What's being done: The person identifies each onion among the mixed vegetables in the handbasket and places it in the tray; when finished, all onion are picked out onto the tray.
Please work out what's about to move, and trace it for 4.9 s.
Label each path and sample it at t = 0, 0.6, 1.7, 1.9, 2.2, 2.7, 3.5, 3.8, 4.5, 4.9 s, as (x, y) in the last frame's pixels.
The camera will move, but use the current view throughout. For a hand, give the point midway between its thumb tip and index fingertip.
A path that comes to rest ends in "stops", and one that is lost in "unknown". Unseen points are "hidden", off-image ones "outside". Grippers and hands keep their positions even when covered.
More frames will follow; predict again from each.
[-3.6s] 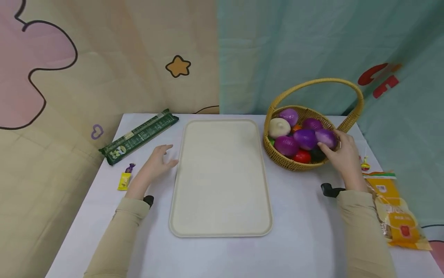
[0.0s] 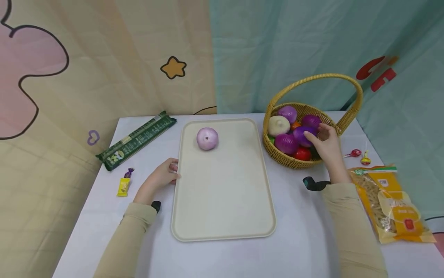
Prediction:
dark violet onion: (304, 136) (310, 131) (232, 133) (229, 137) (227, 137) stops
magenta onion: (287, 143) (287, 143) (287, 143) (287, 143) (287, 143) (287, 143) (286, 143) (286, 143) (255, 145) (218, 155)
right hand: (315, 126) (315, 126) (231, 131) (228, 134) (228, 136) (246, 131) (290, 136) (288, 138) (254, 141) (216, 150)

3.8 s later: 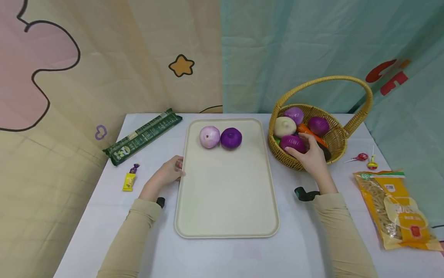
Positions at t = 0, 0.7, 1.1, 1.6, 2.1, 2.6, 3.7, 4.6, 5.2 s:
magenta onion: (292, 144) (261, 145) (223, 154) (211, 158) stops
white onion: (285, 127) (285, 127) (285, 127) (285, 127) (285, 127) (285, 127) (285, 127) (253, 148) (232, 158)
right hand: (294, 139) (260, 141) (221, 149) (210, 152) (213, 153) (259, 135) (287, 127) (255, 147) (232, 156)

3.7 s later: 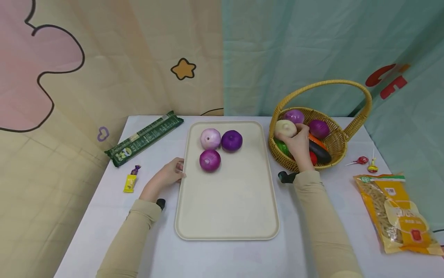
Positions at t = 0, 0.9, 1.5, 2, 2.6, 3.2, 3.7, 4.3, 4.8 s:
white onion: (285, 130) (254, 150) (232, 160) stops
large light purple onion: (294, 117) (294, 117) (294, 117) (294, 117) (294, 117) (292, 121) (293, 121) (260, 148) (210, 184)
right hand: (287, 129) (256, 149) (232, 158) (243, 153) (298, 113) (296, 113) (295, 116) (266, 143) (210, 181)

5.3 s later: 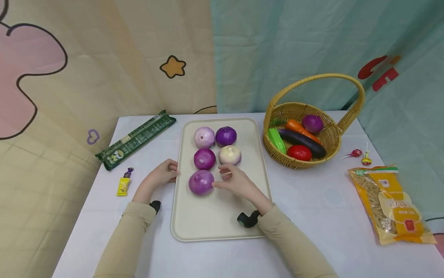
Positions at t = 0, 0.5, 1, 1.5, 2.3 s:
right hand: (214, 175) (297, 110) (319, 108) (315, 117) unknown

